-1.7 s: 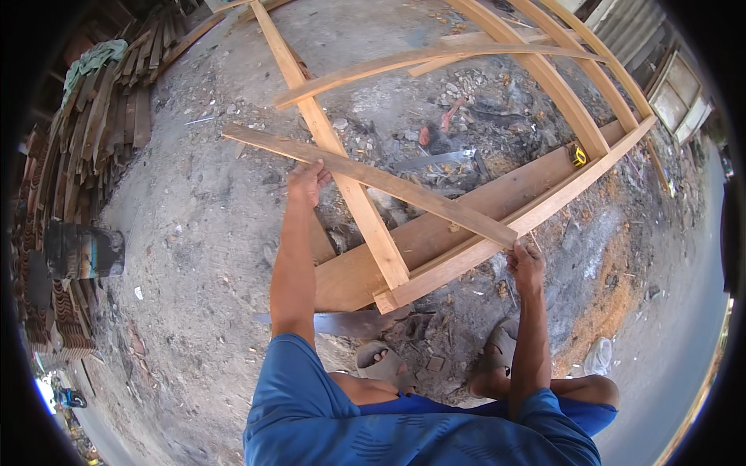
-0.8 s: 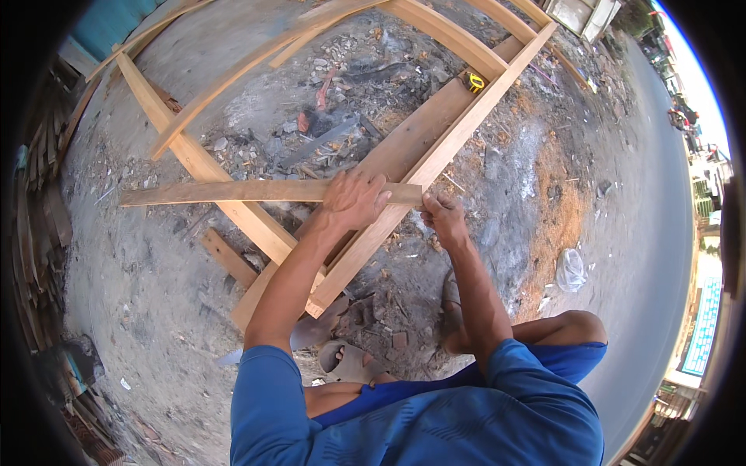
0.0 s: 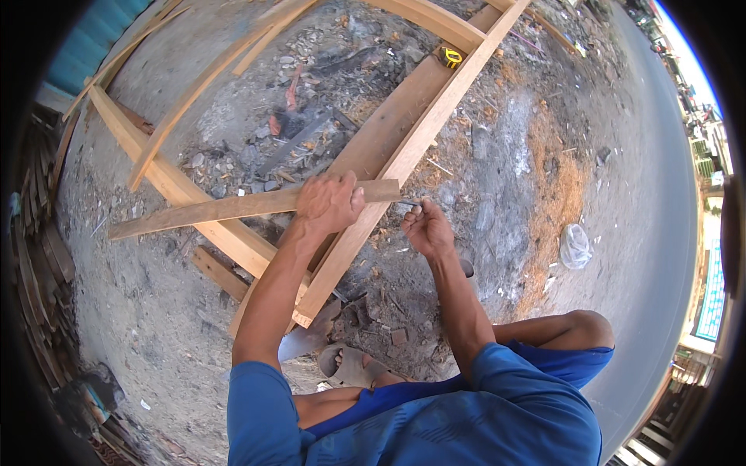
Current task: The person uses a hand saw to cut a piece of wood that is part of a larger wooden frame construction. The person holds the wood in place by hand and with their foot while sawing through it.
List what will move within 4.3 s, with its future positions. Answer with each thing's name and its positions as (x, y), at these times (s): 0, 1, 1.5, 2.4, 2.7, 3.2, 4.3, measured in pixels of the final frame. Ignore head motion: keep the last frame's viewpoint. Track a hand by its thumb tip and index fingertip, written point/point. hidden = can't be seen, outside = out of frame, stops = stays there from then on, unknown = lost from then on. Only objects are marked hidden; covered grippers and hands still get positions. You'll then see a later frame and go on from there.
light wooden slat: (253, 205) (234, 213) (224, 210) (219, 205) (217, 206) (217, 207) (207, 198)
dark pencil: (407, 203) (428, 171) (341, 179) (202, 228) (206, 232) (205, 231) hidden
left hand: (356, 193)/(346, 186) (358, 180)/(351, 170) (312, 146)/(323, 150) (203, 221)/(203, 218) (209, 225)/(210, 224) (208, 224)/(209, 221) (217, 275)/(201, 267)
right hand: (425, 199)/(418, 201) (427, 173)/(423, 155) (337, 188)/(339, 157) (337, 195)/(328, 171) stops

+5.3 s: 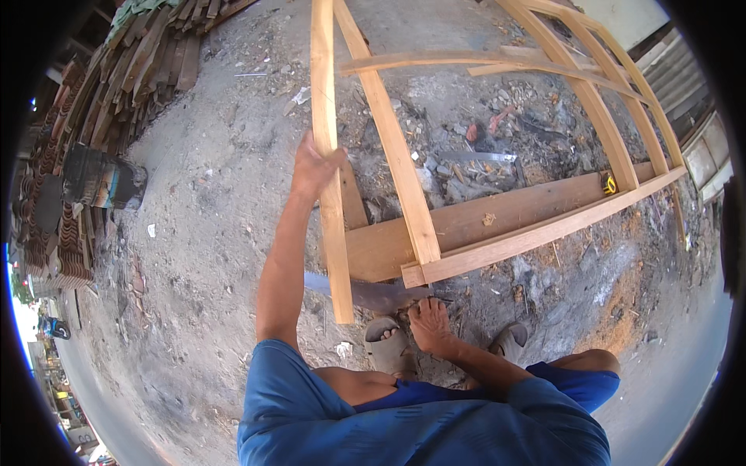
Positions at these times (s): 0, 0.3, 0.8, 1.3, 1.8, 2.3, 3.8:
light wooden slat: (325, 140) (344, 120) (323, 80) (399, 107) (534, 208) (564, 220) (593, 206)
hand saw with dark handle: (379, 296) (379, 296) (399, 294) (642, 201) (700, 282) (686, 353) (627, 296)
left hand: (344, 150)/(330, 138) (358, 149)/(342, 128) (330, 120)/(313, 87) (392, 142)/(384, 104) (519, 224)/(522, 192) (560, 228)/(565, 199) (582, 216)/(584, 197)
right hand: (415, 324)/(418, 314) (424, 322)/(426, 314) (462, 317)/(462, 303) (645, 274)/(636, 269) (681, 354)/(679, 336) (661, 422)/(659, 403) (634, 304)/(639, 304)

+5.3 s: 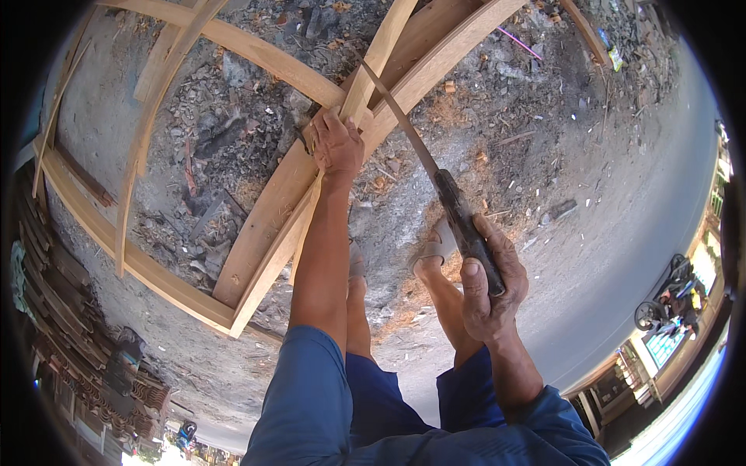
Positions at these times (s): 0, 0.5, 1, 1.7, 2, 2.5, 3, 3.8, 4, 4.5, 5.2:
hand saw with dark handle: (431, 165) (431, 184) (418, 189) (429, 193) (419, 199) (428, 193) (434, 181) (427, 179) (423, 177) (391, 133) (382, 118)
left hand: (351, 119)/(335, 106) (350, 103)/(347, 85) (351, 106)/(353, 86) (348, 108)/(351, 86) (347, 109)/(350, 86) (349, 108)/(351, 85) (348, 105)/(350, 84) (352, 108)/(353, 87) (351, 109)/(352, 89) (351, 109)/(353, 88) (347, 128)/(342, 135)
right hand: (467, 260)/(481, 217) (471, 274)/(479, 235) (462, 278)/(472, 240) (468, 285)/(478, 248) (463, 288)/(472, 250) (474, 288)/(483, 251) (477, 279)/(484, 240) (472, 274)/(479, 238) (466, 273)/(472, 234) (430, 198)/(430, 169) (412, 172)/(419, 148)

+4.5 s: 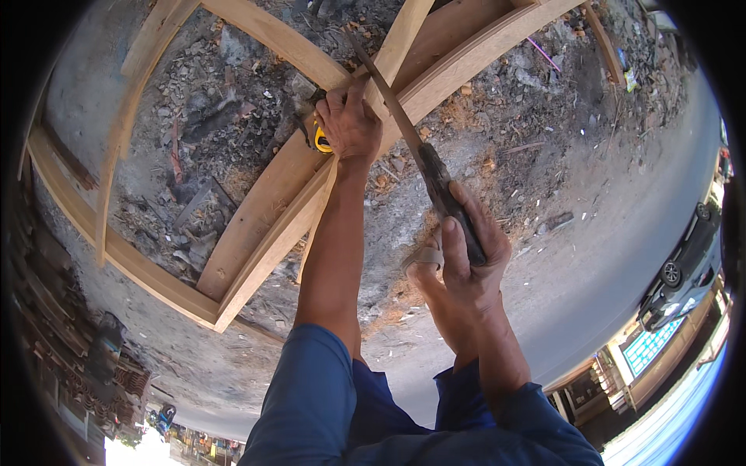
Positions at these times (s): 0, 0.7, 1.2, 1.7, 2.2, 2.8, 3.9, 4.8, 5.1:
light wooden slat: (373, 98) (364, 116) stops
hand saw with dark handle: (415, 142) (405, 122) (428, 187) (428, 185) (403, 140) (418, 154) (424, 178) (424, 188) (383, 77)
left hand: (360, 102)/(364, 79) (353, 123)/(346, 129) (351, 120)/(348, 129) (351, 119)/(349, 130) (355, 116)/(355, 128) (352, 117)/(351, 129) (355, 116)/(353, 127) (351, 117)/(350, 126) (353, 120)/(353, 131)
right hand: (452, 222)/(455, 189) (434, 189)/(441, 160) (467, 280)/(475, 239) (461, 261)/(469, 221) (437, 218)/(446, 180) (460, 237)/(464, 199) (453, 257)/(464, 221) (457, 272)/(464, 238) (412, 137)/(420, 114)

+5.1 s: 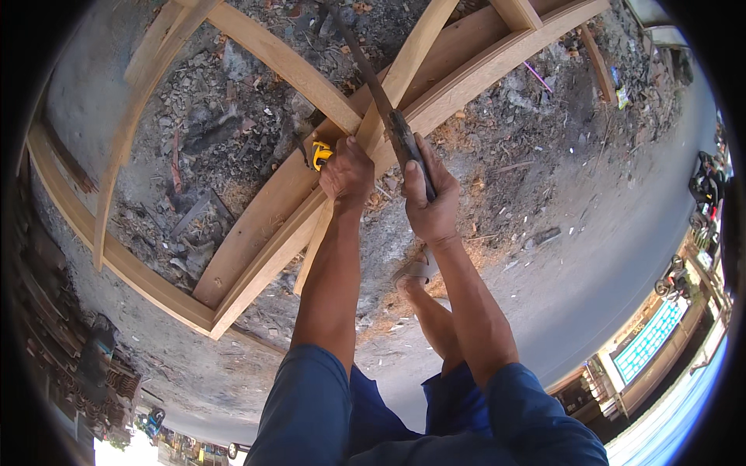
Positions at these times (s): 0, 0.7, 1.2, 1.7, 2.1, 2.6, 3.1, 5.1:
light wooden slat: (367, 135) (379, 126) (373, 130) (369, 134) (372, 131) (351, 124) (353, 125) (352, 89)
hand saw with dark handle: (382, 103) (391, 82) (386, 91) (390, 119) (380, 85) (394, 159) (401, 178) (369, 104)
left hand: (352, 138)/(352, 148) (364, 130)/(360, 138) (359, 133)/(356, 143) (355, 138)/(353, 147) (358, 133)/(357, 143) (337, 128)/(336, 140) (339, 131)/(338, 140) (356, 106)/(338, 105)
right hand: (408, 162)/(416, 138) (414, 148)/(421, 124) (412, 164)/(420, 139) (417, 190)/(424, 165) (404, 136)/(413, 111) (430, 247)/(433, 213) (432, 253)/(437, 223) (357, 129)/(376, 93)

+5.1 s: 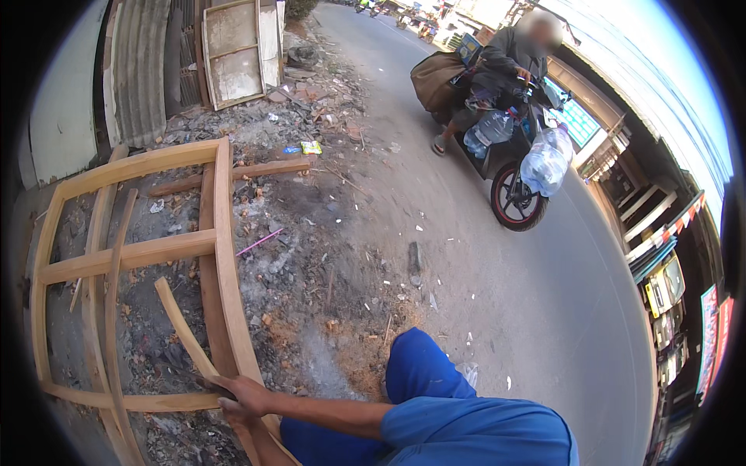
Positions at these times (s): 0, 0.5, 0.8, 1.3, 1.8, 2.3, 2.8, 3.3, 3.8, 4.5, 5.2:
light wooden slat: (221, 382) (217, 382) (217, 379) (218, 377) (229, 369) (238, 387) (228, 385) (235, 383) (234, 381) (234, 389) (233, 392)
hand saw with dark handle: (212, 386) (213, 382) (216, 382) (220, 377) (198, 366) (204, 367) (191, 375) (203, 370) (200, 373) (233, 384) (272, 394)
right hand: (222, 400)/(210, 378) (217, 390)/(209, 375) (217, 389)/(208, 374) (220, 384)/(212, 370) (214, 380)/(206, 373) (232, 366)/(223, 353) (231, 380)/(220, 366) (234, 380)/(223, 364) (222, 366)/(212, 357) (273, 389)/(262, 378) (319, 406)/(303, 395)

